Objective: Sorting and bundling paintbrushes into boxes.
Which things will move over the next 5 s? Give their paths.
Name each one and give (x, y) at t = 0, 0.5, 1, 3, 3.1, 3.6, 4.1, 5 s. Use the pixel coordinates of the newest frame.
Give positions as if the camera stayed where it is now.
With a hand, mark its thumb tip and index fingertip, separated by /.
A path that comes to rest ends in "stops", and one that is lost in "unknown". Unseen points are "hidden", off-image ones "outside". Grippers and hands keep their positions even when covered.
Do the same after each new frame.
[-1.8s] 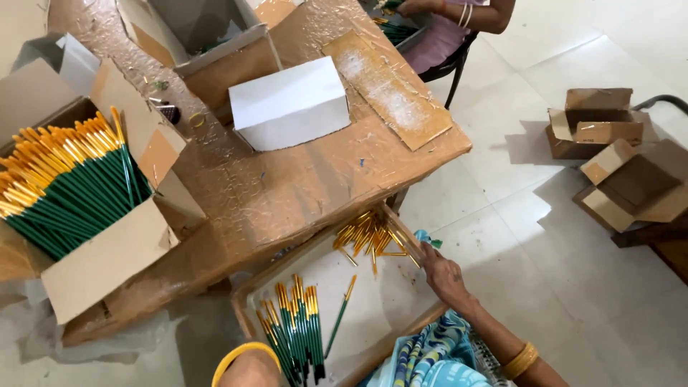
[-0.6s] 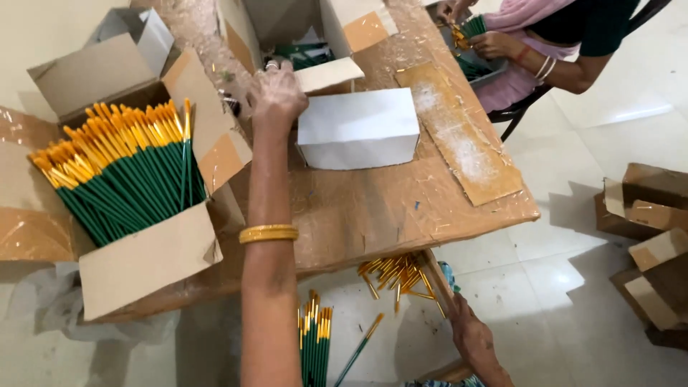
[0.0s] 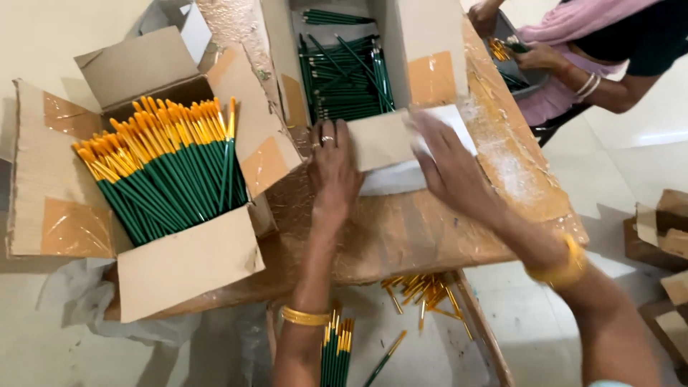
bundle of green brush handles: (344, 77) (337, 87) (341, 83) hidden (422, 72) (400, 213) (391, 224) (385, 234)
tall open cardboard box: (355, 73) (345, 83) (347, 87) (341, 76) stops
left hand: (359, 169)/(339, 120) (363, 178)/(335, 125) (359, 171)/(337, 125) (333, 151)/(328, 135) (335, 162)/(331, 147) (429, 228)/(388, 185) (429, 237)/(391, 189) (404, 239)/(396, 213)
right hand: (416, 151)/(410, 121) (358, 115)/(331, 54) (358, 111)/(331, 65) unknown

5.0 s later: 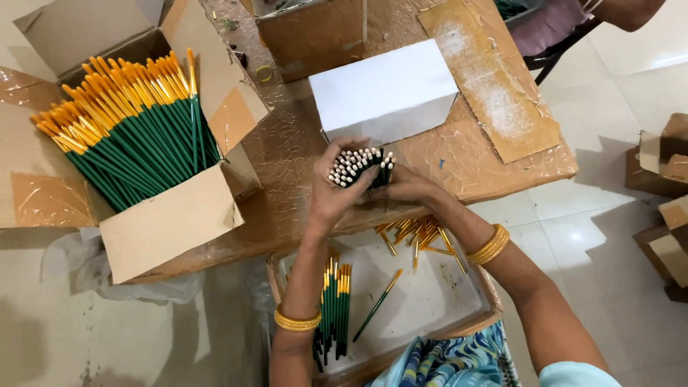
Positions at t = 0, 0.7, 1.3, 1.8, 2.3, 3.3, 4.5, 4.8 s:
bundle of green brush handles: (362, 172) (365, 174) (349, 177) (386, 150) (383, 151) (359, 157) (390, 174) (395, 175)
single green brush handle: hidden hidden (354, 125) (363, 160) hidden hidden hidden hidden
left hand: (376, 171)/(366, 144) (379, 163)/(370, 140) (339, 142)/(331, 138) (360, 198)/(357, 197) (365, 193)/(356, 186) (474, 65)/(461, 41) (422, 195)/(400, 122) (426, 187)/(395, 122)
right hand: (363, 199)/(357, 176) (362, 207)/(355, 180) (356, 203)/(347, 176) (368, 171)/(360, 166) (360, 170)/(355, 161) (363, 173)/(366, 143) (389, 206)/(379, 172) (380, 206)/(374, 160)

